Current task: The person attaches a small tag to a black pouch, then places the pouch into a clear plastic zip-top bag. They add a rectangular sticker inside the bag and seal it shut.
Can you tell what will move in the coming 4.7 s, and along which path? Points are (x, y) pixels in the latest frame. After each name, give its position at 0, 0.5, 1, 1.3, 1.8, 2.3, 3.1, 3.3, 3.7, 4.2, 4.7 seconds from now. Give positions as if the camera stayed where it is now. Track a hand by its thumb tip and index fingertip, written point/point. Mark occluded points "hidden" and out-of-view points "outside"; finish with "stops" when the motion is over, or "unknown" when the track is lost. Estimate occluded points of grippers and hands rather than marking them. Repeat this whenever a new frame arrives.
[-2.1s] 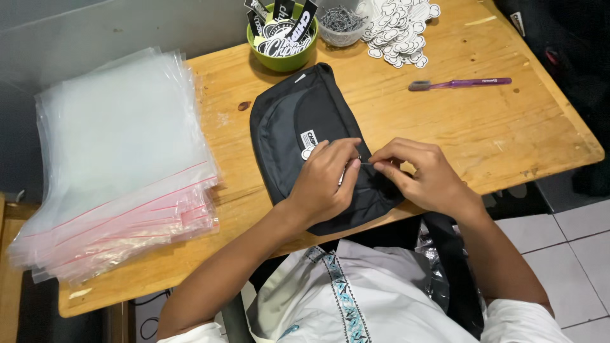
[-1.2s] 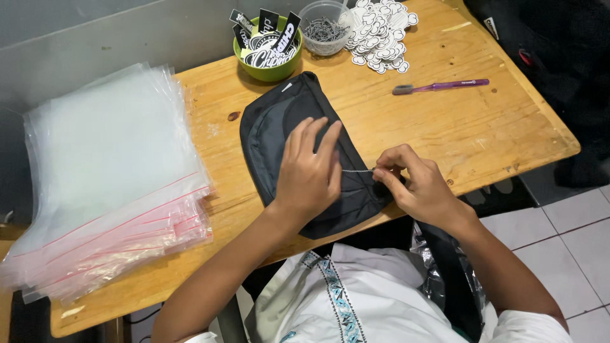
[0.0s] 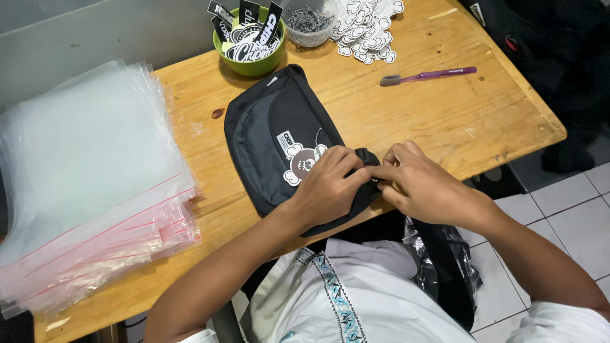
right hand: (381, 188)/(375, 185) (382, 188)/(384, 187) (378, 175)/(383, 170) (377, 169)/(380, 171) stops

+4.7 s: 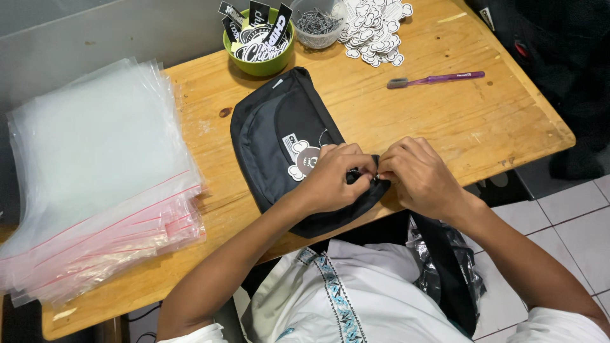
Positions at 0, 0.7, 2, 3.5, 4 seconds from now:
bear-shaped tag on a ball chain: (310, 161) (311, 163) (312, 164) (324, 167) (327, 168)
left hand: (370, 178)/(371, 178) (371, 180)/(374, 179) (375, 174)/(373, 174) (354, 174)/(347, 172) (354, 172)/(359, 168)
right hand: (379, 167)/(379, 171) (379, 168)/(380, 172) (379, 183)/(382, 188) (367, 169)/(358, 162) (364, 163)/(373, 138)

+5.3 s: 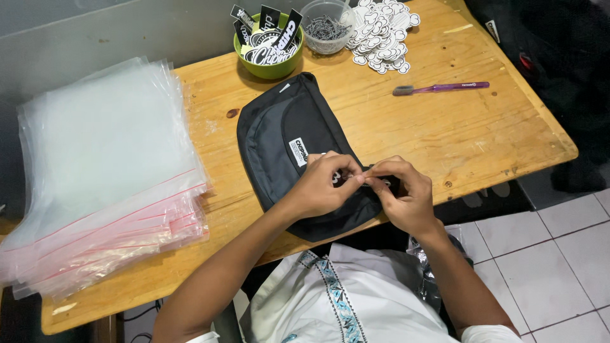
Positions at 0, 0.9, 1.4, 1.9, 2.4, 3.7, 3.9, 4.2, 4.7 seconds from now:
right hand: (365, 176)/(371, 169) (366, 170)/(367, 169) (368, 170)/(372, 180) (363, 168)/(364, 178) stops

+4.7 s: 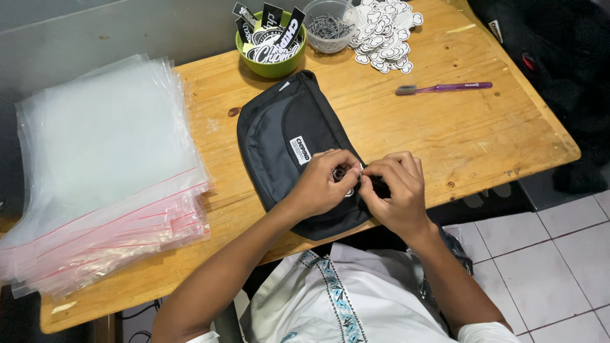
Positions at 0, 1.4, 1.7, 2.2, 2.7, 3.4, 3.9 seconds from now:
black pouch: (304, 154) (304, 154) (304, 156) (296, 170) (360, 185) (526, 99) (526, 99)
bear-shaped tag on a ball chain: (339, 173) (330, 175) (325, 175) (307, 195) (319, 200) (490, 64) (490, 64)
left hand: (359, 171)/(358, 173) (322, 193)/(330, 177) (357, 272)/(358, 238) (275, 301)/(259, 254) (283, 234)/(250, 207) (457, 101)/(466, 81) (127, 224)/(126, 199)
right hand: (364, 174)/(364, 176) (375, 160)/(377, 160) (334, 128)/(334, 116) (330, 103)/(341, 101) (440, 163)/(432, 145) (568, 164)/(569, 180) (287, 208)/(295, 187)

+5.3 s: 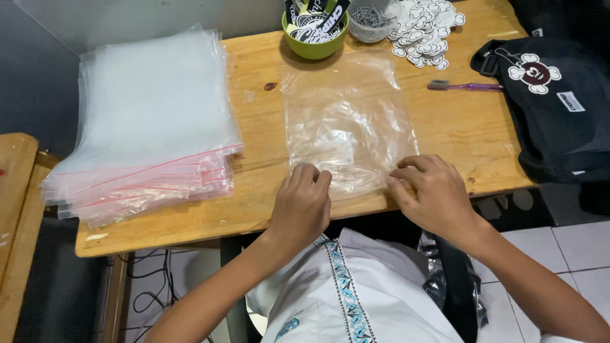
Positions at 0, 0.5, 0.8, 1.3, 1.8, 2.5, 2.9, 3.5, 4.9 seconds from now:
black pouch: (558, 107) (558, 107) (558, 107) (558, 107) (575, 115) (422, 176) (345, 161) (436, 225) (359, 165)
bear-shaped tag on a ball chain: (534, 73) (534, 73) (534, 73) (534, 73) (541, 75) (372, 139) (335, 140) (402, 191) (337, 125)
clear plastic zip-top bag: (348, 129) (355, 132) (357, 130) (362, 127) (362, 127) (362, 127) (362, 127) (347, 129) (340, 120)
left hand: (318, 193)/(323, 186) (302, 210)/(296, 193) (344, 224)/(317, 189) (535, 127)/(512, 126) (572, 90)/(547, 101) (391, 144)/(384, 156) (354, 147)/(347, 170) (338, 201)/(335, 199) (362, 163)/(362, 164)
right hand: (393, 182)/(394, 178) (428, 178)/(432, 163) (420, 200)/(431, 164) outside outside (457, 162)/(469, 147) (348, 211)/(372, 170) (477, 254)/(458, 200) (361, 175)/(402, 135)

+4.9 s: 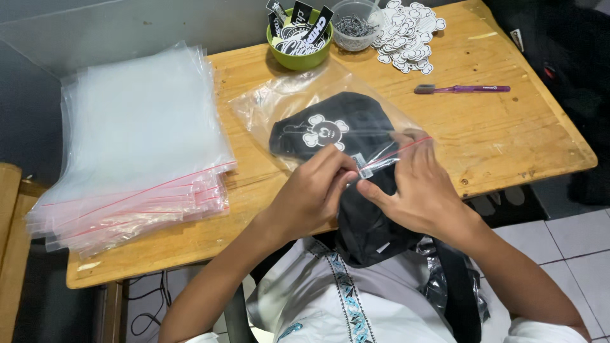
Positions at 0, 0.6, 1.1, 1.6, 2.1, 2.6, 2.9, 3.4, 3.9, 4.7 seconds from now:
black pouch: (351, 171) (347, 178) (343, 151) (345, 136) (342, 134) (342, 134) (348, 133) stops
bear-shaped tag on a ball chain: (326, 132) (319, 133) (321, 107) (324, 89) stops
clear plastic zip-top bag: (329, 129) (327, 146) (337, 149) (340, 141) (339, 140) (340, 141) (348, 144) stops
black rectangular sticker: (300, 14) (300, 14) (300, 14) (300, 14) (300, 14) (300, 14) (300, 14) (300, 14) (279, 11) (293, 2)
left hand: (354, 173)/(354, 173) (353, 252)/(324, 206) (328, 231)/(306, 205) (322, 220)/(308, 200) (353, 194)/(354, 158) (353, 202)/(351, 164) (341, 145)/(343, 128) (305, 92)/(298, 78) (307, 82)/(300, 51) (298, 51)/(279, 28)
right hand: (354, 183)/(392, 139) (398, 241)/(405, 158) (395, 216)/(405, 197) (391, 189)/(403, 179) (369, 186)/(368, 154) (363, 204)/(366, 161) (368, 125)/(371, 122) (319, 24)/(313, 26) (274, 11)/outside outside

